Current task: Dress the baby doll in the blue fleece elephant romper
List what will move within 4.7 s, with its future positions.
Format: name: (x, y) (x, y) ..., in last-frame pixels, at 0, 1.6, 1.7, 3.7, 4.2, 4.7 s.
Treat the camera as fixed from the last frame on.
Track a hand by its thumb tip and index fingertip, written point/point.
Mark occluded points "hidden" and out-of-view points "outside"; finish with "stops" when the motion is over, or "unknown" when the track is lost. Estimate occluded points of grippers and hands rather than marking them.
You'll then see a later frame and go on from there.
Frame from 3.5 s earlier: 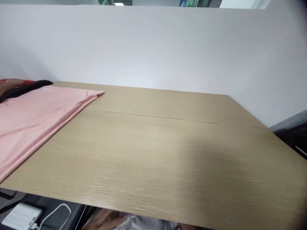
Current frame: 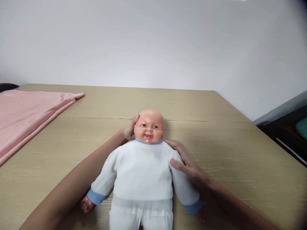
baby doll: (144, 176) (149, 137) (149, 137) (147, 141) stops
right hand: (170, 160)/(165, 143) (175, 149)/(176, 133) (176, 149)/(176, 133) outside outside outside

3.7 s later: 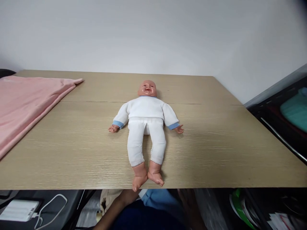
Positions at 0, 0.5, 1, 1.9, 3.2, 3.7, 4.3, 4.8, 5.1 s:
blue fleece elephant romper: (161, 203) (163, 210) (162, 201) (150, 120) (158, 111) (150, 173) (150, 179) (145, 168) (144, 160)
right hand: (179, 194)/(167, 185) (180, 194)/(178, 188) (182, 194)/(170, 188) (158, 97)/(149, 88) (150, 106)/(148, 92) (155, 165)/(150, 162) (148, 172)/(141, 152) (146, 164)/(139, 150) (145, 156)/(141, 154)

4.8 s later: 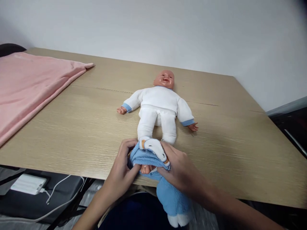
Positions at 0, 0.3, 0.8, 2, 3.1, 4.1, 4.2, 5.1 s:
blue fleece elephant romper: (157, 167) (157, 159) (156, 148) (175, 157) (174, 145) (177, 161) (176, 164) (170, 164)
left hand: (139, 158)/(141, 146) (139, 149)/(139, 142) (140, 149)/(140, 134) (170, 137)/(173, 133) (172, 152)/(175, 146) (166, 162)/(160, 161) (166, 166)/(161, 163) (161, 163)/(171, 148)
right hand: (158, 163)/(151, 147) (157, 155)/(154, 151) unknown

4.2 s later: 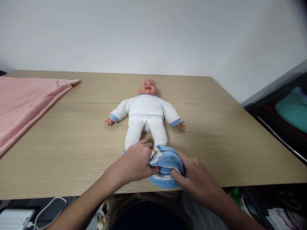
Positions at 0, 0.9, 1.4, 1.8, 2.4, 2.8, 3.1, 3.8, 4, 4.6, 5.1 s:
blue fleece elephant romper: (166, 164) (160, 165) (161, 160) (160, 157) (157, 154) (157, 153) (158, 151) (152, 154) (152, 154) (156, 150) (153, 140)
left hand: (157, 167)/(152, 165) (151, 165)/(159, 149) (152, 162)/(155, 151) (152, 160)/(155, 150) (150, 155)/(157, 142) (152, 153)/(154, 153) (156, 156)/(152, 152) (133, 159)/(130, 156) (128, 151)/(129, 154) (143, 161)/(138, 153) (144, 143)/(138, 140)
right hand: (172, 169)/(169, 165) (166, 173)/(165, 158) (169, 162)/(164, 156) (165, 157)/(164, 156) (167, 162)/(171, 145) (168, 159)/(168, 151) (169, 165)/(169, 154) (169, 138)/(163, 137) (163, 139)/(165, 139) (166, 134)/(166, 134) (166, 119)/(166, 119)

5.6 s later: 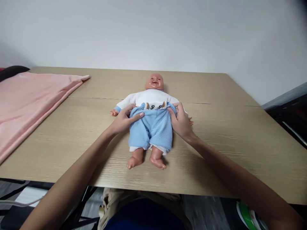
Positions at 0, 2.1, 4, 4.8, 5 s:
blue fleece elephant romper: (152, 127) (156, 118) (152, 119) (154, 123) (153, 121)
left hand: (145, 114)/(138, 115) (141, 112)/(144, 106) (136, 107)/(136, 106) (135, 101)/(136, 107) (133, 98)/(133, 103)
right hand: (169, 109)/(171, 110) (173, 107)/(168, 106) (175, 109)/(172, 109) (174, 108)/(177, 106) (177, 107)/(180, 103)

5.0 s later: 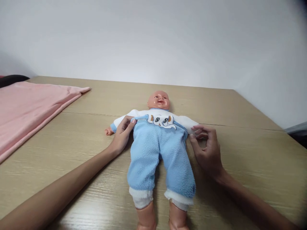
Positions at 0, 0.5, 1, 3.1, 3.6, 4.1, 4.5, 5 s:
baby doll: (159, 133) (159, 133) (156, 132) (157, 138) (159, 137) (157, 136) (155, 137) (155, 139)
blue fleece elephant romper: (160, 151) (156, 152) (154, 152) (158, 163) (159, 161) (159, 159) (157, 161) (158, 166)
left hand: (136, 120)/(136, 125) (127, 119)/(127, 124) (123, 126)/(126, 126) unknown
right hand: (190, 134)/(194, 129) (132, 116)/(126, 114) (140, 111)/(131, 104) (143, 115)/(148, 117) (152, 111)/(153, 112) (189, 134)/(190, 125) (201, 149)/(198, 135) (190, 133)/(197, 124)

